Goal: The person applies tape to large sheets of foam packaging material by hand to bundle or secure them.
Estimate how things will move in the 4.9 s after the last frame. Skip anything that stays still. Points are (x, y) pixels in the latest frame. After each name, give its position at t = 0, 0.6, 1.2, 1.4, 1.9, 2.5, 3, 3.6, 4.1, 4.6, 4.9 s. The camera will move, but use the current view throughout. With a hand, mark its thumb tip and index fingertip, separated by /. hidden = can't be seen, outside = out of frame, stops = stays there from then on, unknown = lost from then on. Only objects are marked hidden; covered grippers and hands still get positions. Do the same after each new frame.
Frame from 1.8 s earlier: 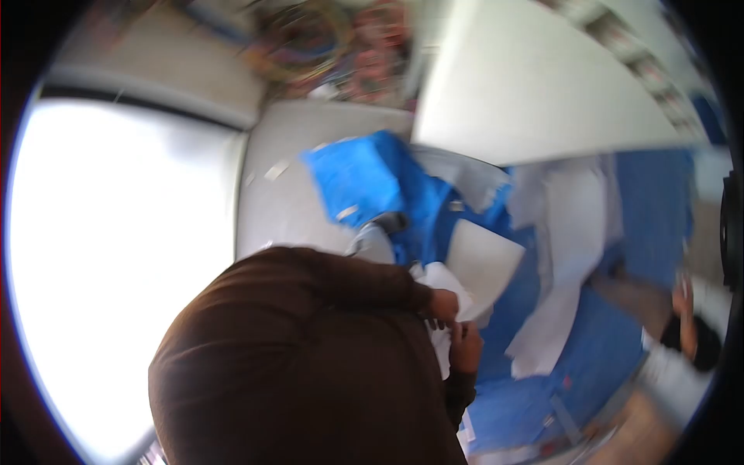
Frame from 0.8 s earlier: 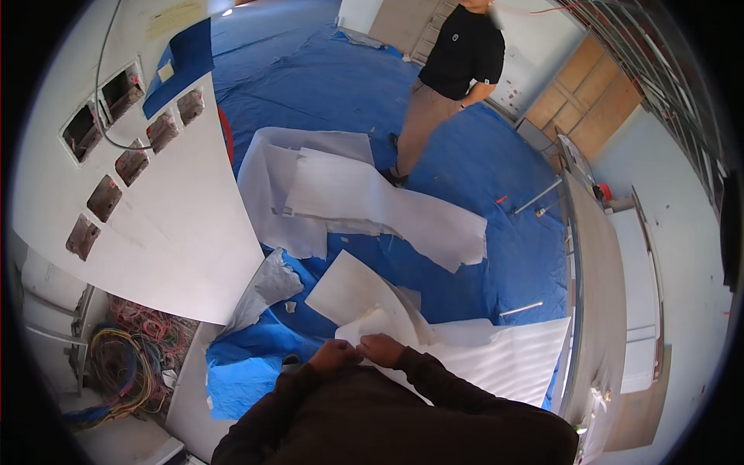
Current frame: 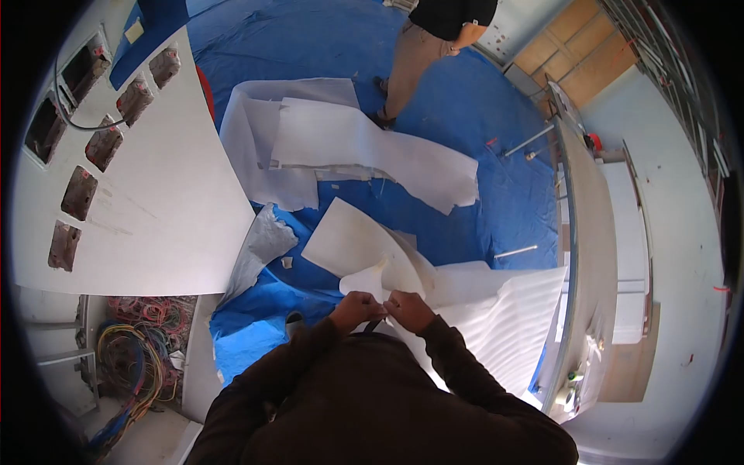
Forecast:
large white ribbed foam sheet: (482, 320) (466, 351) (519, 392) (523, 400) (531, 409) (528, 415) (525, 419) (522, 411) stops
crumpled strip of masking tape: hidden (425, 325) (490, 364) (501, 371) (506, 393) (506, 400) (507, 392) (508, 384) (506, 386) (508, 392) (506, 392)
left hand: (383, 309)/(379, 314) (422, 317)/(418, 323) (487, 369)/(502, 348) (500, 374)/(499, 365) (509, 392)/(507, 388) (515, 394)/(504, 392) (502, 409)/(505, 398) (498, 395)/(495, 388) (485, 407)/(490, 390) (482, 410)/(487, 395) (490, 407)/(489, 394)
right hand: (384, 305)/(393, 306) (433, 335)/(433, 326) (500, 372)/(493, 368) (526, 380)/(530, 378) (511, 396)/(508, 393) (505, 408)/(506, 404) (510, 409)/(510, 404) (491, 406)/(497, 403) (489, 408)/(493, 407) (501, 402)/(506, 400) (501, 400)/(506, 398)

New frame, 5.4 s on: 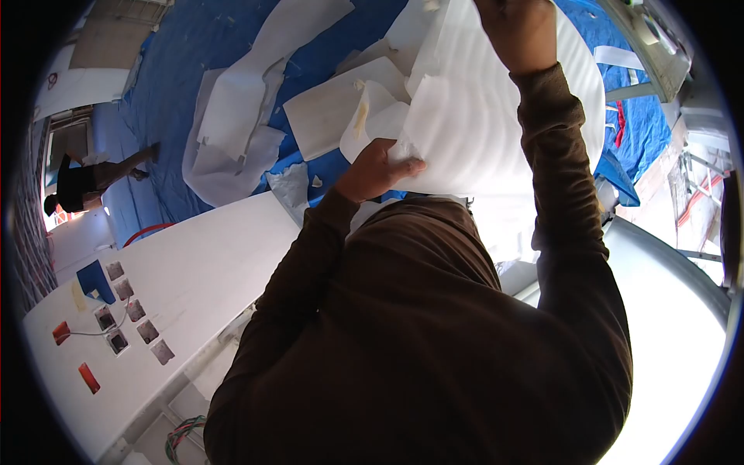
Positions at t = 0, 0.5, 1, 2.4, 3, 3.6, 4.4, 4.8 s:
large white ribbed foam sheet: (488, 116) (445, 112) (512, 159) (477, 280) (481, 251) (495, 244) (506, 234) (443, 219)
crumpled strip of masking tape: (395, 68) (414, 44) (441, 147) (346, 221) hidden hidden hidden hidden
short piece of beige masking tape: (362, 113) (345, 126) hidden (357, 277) (377, 280) (411, 320) (391, 280) (381, 260)
wide piece of beige masking tape: hidden hidden hidden hidden (332, 215) (350, 226) (348, 194) (348, 180)
left hand: (423, 168)/(420, 163) (442, 201)/(434, 187) (395, 128)/(402, 94) (341, 196)/(349, 194) (300, 90)/(308, 69) (417, 287)/(460, 266) (416, 285)/(435, 291) (374, 268)/(382, 277)
right hand: outside (440, 38)/(418, 32) (443, 160)/(451, 153) (404, 306)/(437, 309) (426, 332)/(469, 343) (467, 373)/(502, 377) (412, 306)/(448, 299) (432, 292)/(439, 286)

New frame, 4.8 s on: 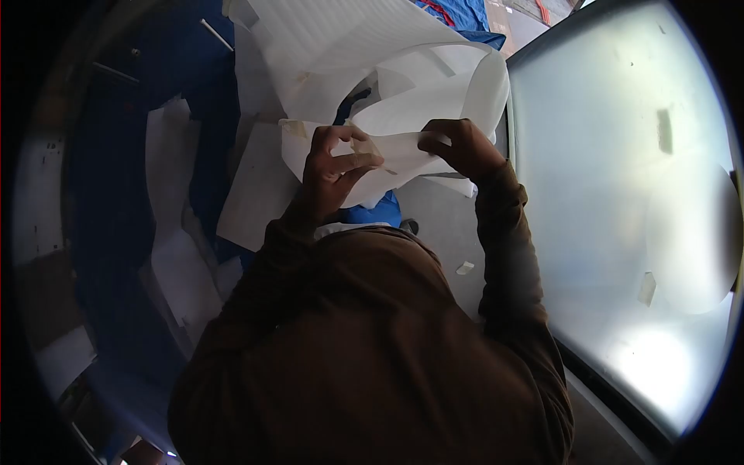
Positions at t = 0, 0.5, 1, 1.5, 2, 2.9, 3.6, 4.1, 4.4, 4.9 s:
large white ribbed foam sheet: (372, 87) (361, 92) (370, 97) (393, 94) (383, 108) (398, 113) (399, 113) (405, 113) (402, 111) (396, 110)
short piece of beige masking tape: (367, 151) (225, 173) (191, 247) hidden hidden hidden hidden hidden hidden hidden
wide piece of beige masking tape: (295, 128) (308, 124) (341, 130) (334, 132) (317, 152) (338, 146) (337, 150) stops
left hand: (371, 169)/(381, 161) (218, 172)/(211, 155) (334, 131)/(336, 104) (336, 139)/(341, 132) (322, 177)/(323, 171) (349, 159)/(347, 171) (352, 165)/(355, 170) (350, 166)/(355, 166) (350, 170)/(356, 170) (348, 178)/(355, 178)
right hand: (426, 147)/(426, 143) (460, 146)/(462, 145) (507, 170)/(508, 163) (493, 185)/(501, 169) (356, 158)/(358, 160) (362, 163)/(365, 168) (372, 159)/(374, 165) (369, 175)/(377, 170) (362, 171)/(370, 170) (356, 163)/(358, 164)

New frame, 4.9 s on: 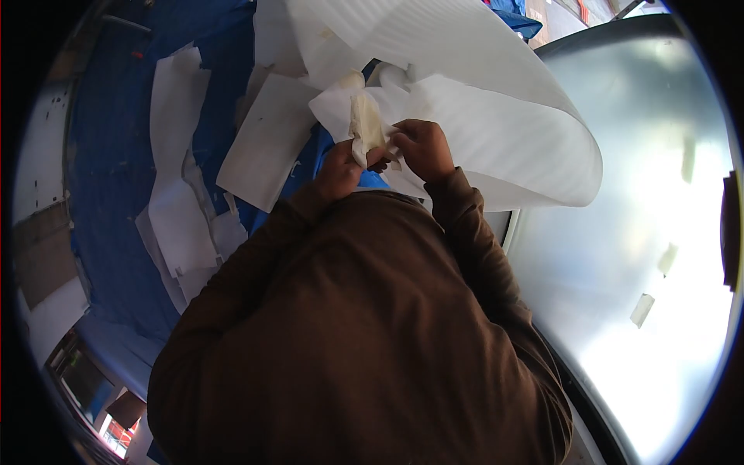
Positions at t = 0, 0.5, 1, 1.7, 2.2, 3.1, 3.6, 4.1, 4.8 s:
large white ribbed foam sheet: (442, 84) (438, 91) (445, 96) (431, 91) (430, 95) (418, 60) (413, 87) (461, 97) (514, 102)
wide piece of beige masking tape: (366, 122) (365, 128) (373, 128) (352, 148) (339, 170) (300, 156) (294, 152) (131, 112) hidden
left hand: (379, 150)/(386, 151) (377, 154)/(380, 150) (364, 151)/(371, 139) (343, 142)/(342, 131) (334, 167)/(331, 155) (293, 160)/(288, 154) (285, 152)/(282, 134) (194, 111)/(171, 93) (474, 208)/(470, 188)
right hand: (389, 135)/(390, 135) (389, 127)/(389, 134) (403, 124)/(404, 128) (421, 110)/(422, 117) (398, 106)/(405, 113) (383, 108)/(393, 103) (349, 164)/(352, 159) (329, 154)/(330, 155) (509, 287)/(517, 284)

